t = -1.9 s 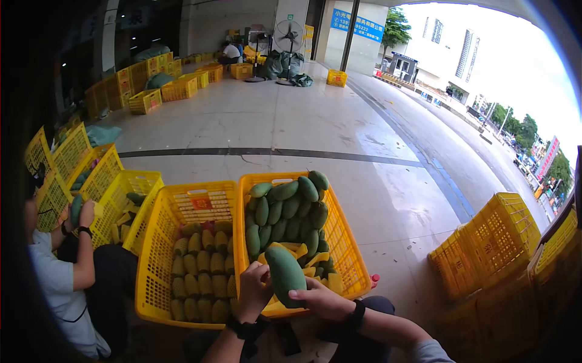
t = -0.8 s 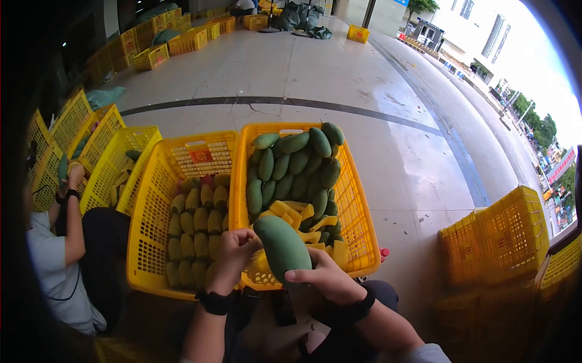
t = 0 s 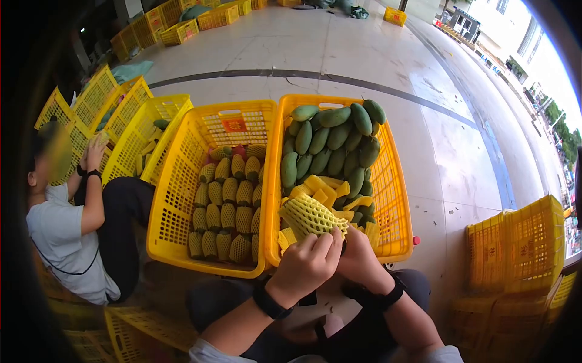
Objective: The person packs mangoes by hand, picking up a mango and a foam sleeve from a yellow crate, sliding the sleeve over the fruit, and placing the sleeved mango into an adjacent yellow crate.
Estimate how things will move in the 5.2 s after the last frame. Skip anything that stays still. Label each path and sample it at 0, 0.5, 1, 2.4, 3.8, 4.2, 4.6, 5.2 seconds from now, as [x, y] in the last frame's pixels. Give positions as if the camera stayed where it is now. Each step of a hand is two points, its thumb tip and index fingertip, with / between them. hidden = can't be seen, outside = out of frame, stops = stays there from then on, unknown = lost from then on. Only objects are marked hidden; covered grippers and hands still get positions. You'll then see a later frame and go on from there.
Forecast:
green mango: [316, 223] [323, 210] [310, 229] [290, 235] hidden hidden hidden hidden
yellow foam net sleeve: [312, 220] [322, 209] [309, 222] [290, 231] hidden hidden hidden hidden
left hand: [329, 243]/[336, 229] [309, 218]/[287, 183] [278, 225]/[302, 211] [263, 225]/[286, 215] [258, 254]/[258, 244] [263, 241]/[257, 238] [264, 240]/[267, 232] [357, 229]/[361, 226]
right hand: [320, 253]/[328, 231] [322, 249]/[328, 216] [355, 214]/[332, 217] [374, 217]/[332, 214] [378, 211]/[359, 215] [380, 208]/[361, 213] [392, 205]/[375, 207] [452, 213]/[447, 211]

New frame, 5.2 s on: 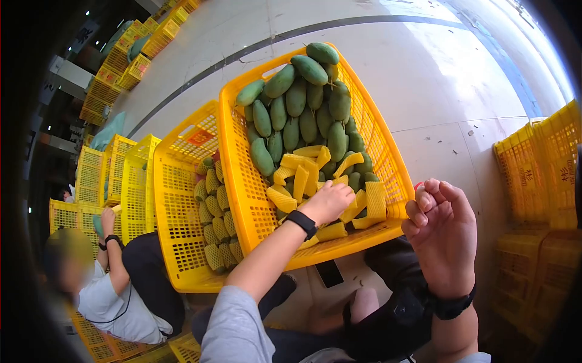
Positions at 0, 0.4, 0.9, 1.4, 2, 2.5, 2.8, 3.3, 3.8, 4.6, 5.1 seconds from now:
green mango: hidden hidden hidden hidden hidden hidden [347, 187] [320, 224] [322, 163] [380, 139] hidden
yellow foam net sleeve: hidden hidden hidden hidden hidden hidden [330, 174] [260, 211] [205, 227] [179, 239] [197, 230]
left hand: [343, 206]/[347, 200] [360, 200]/[362, 189] [345, 162]/[337, 158] [369, 179]/[364, 167] [373, 202]/[376, 179] [370, 199]/[362, 187] [332, 177]/[330, 173] [252, 214]/[276, 213] [206, 235]/[209, 225] [177, 250]/[184, 239] [198, 254]/[199, 234]
right hand: [444, 182]/[430, 185] [458, 182]/[442, 185] [449, 184]/[437, 188] [438, 189]/[424, 194] [431, 187]/[416, 191] [437, 188]/[422, 193] [438, 181]/[422, 185] [281, 278]/[295, 248] [286, 196]/[267, 192] [331, 147]/[339, 145] [374, 172]/[380, 158]

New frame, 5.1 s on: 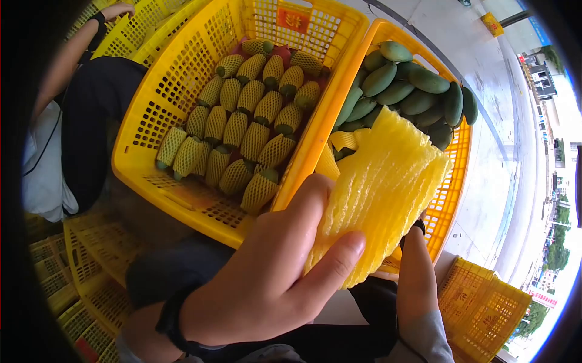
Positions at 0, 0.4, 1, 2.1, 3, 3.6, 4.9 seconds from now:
green mango: hidden hidden hidden hidden [458, 254] [434, 240] [414, 220]
yellow foam net sleeve: [380, 198] [385, 201] [375, 191] [369, 174] [397, 226] [398, 261] [401, 250]
left hand: [347, 243]/[340, 188] [354, 251]/[345, 196] [345, 238]/[338, 199] [370, 215]/[350, 185] [391, 236]/[373, 204] [397, 269]/[384, 236] [393, 216]/[402, 216]
right hand: [395, 204]/[407, 198] [387, 216]/[402, 213] [385, 228]/[398, 217] [387, 199]/[395, 195] [494, 284]/[467, 276] [442, 357]/[446, 308] [451, 343]/[445, 289]

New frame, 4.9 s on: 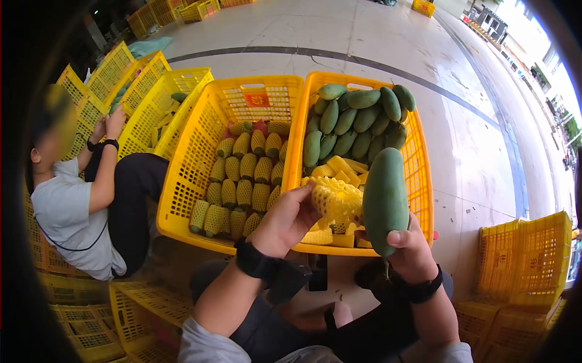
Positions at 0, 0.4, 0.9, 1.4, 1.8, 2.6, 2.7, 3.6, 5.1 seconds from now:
green mango: [386, 201] [362, 218] [341, 229] [343, 209] [350, 190] [349, 208] [333, 210] [195, 189] hidden
yellow foam net sleeve: [337, 201] [328, 203] [344, 203] [340, 202] [351, 187] [349, 208] [333, 213] [191, 191] hidden
left hand: [314, 180]/[328, 182] [331, 184]/[329, 195] [328, 190]/[323, 181] [356, 228]/[361, 212] [325, 184]/[325, 156] [283, 182]/[299, 177] [273, 182]/[321, 199] [186, 178]/[228, 159] [266, 211]/[253, 204]
right hand: [385, 234]/[369, 206] [370, 260]/[350, 225] [344, 263]/[347, 237] [352, 247]/[348, 234] [356, 233]/[357, 202] [376, 196]/[352, 188] [367, 209]/[348, 191] [405, 189]/[387, 178] unknown

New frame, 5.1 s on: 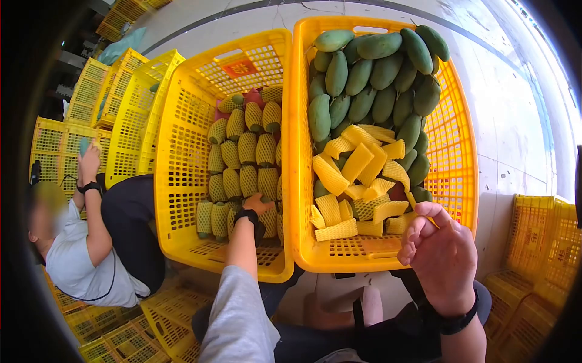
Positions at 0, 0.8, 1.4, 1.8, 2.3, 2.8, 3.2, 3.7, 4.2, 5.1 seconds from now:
green mango: hidden [254, 208] outside outside outside [373, 358] outside [236, 185] hidden hidden
yellow foam net sleeve: hidden [256, 209] outside outside outside [371, 358] outside [236, 182] hidden hidden
left hand: [275, 203]/[260, 194] [253, 205]/[241, 189] [325, 331]/[328, 309] [347, 360]/[363, 339] [374, 331]/[386, 266] [255, 289]/[327, 233] [341, 343]/[371, 247] [237, 165]/[229, 157] [272, 219]/[249, 204] [270, 107]/[265, 98]

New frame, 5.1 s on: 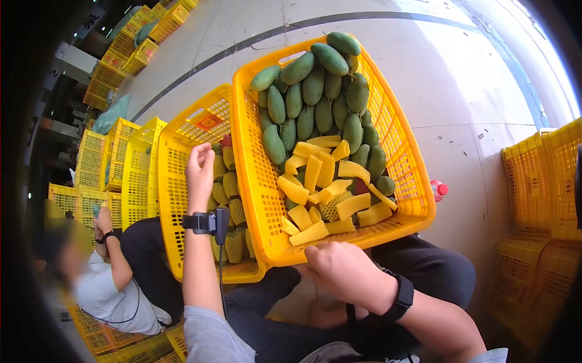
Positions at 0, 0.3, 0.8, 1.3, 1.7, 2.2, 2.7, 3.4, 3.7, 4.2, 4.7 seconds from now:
yellow foam net sleeve: [293, 190] [291, 190] [287, 190] [268, 223] [268, 225] [267, 229] [252, 198] [271, 198] [257, 190] [267, 200] hidden
green mango: hidden hidden hidden hidden hidden hidden [360, 109] [279, 226] [253, 247] [268, 218] [248, 242]
left hand: [211, 150]/[209, 145] [337, 194]/[333, 188] [273, 198]/[263, 201] [251, 246]/[260, 228] [242, 237]/[252, 219] [251, 236]/[257, 220] [223, 213]/[227, 211] [252, 213]/[254, 195] [249, 207]/[242, 200] [234, 204]/[246, 199] [258, 216]/[249, 215]
right hand: [305, 270]/[320, 265] [304, 259]/[319, 256] [325, 217]/[337, 221] [369, 160]/[366, 162] [349, 158]/[351, 161] [357, 157]/[357, 159] [383, 89]/[348, 93] [276, 245]/[277, 222] [254, 280]/[257, 242] [265, 240]/[265, 225] [246, 267]/[249, 245]

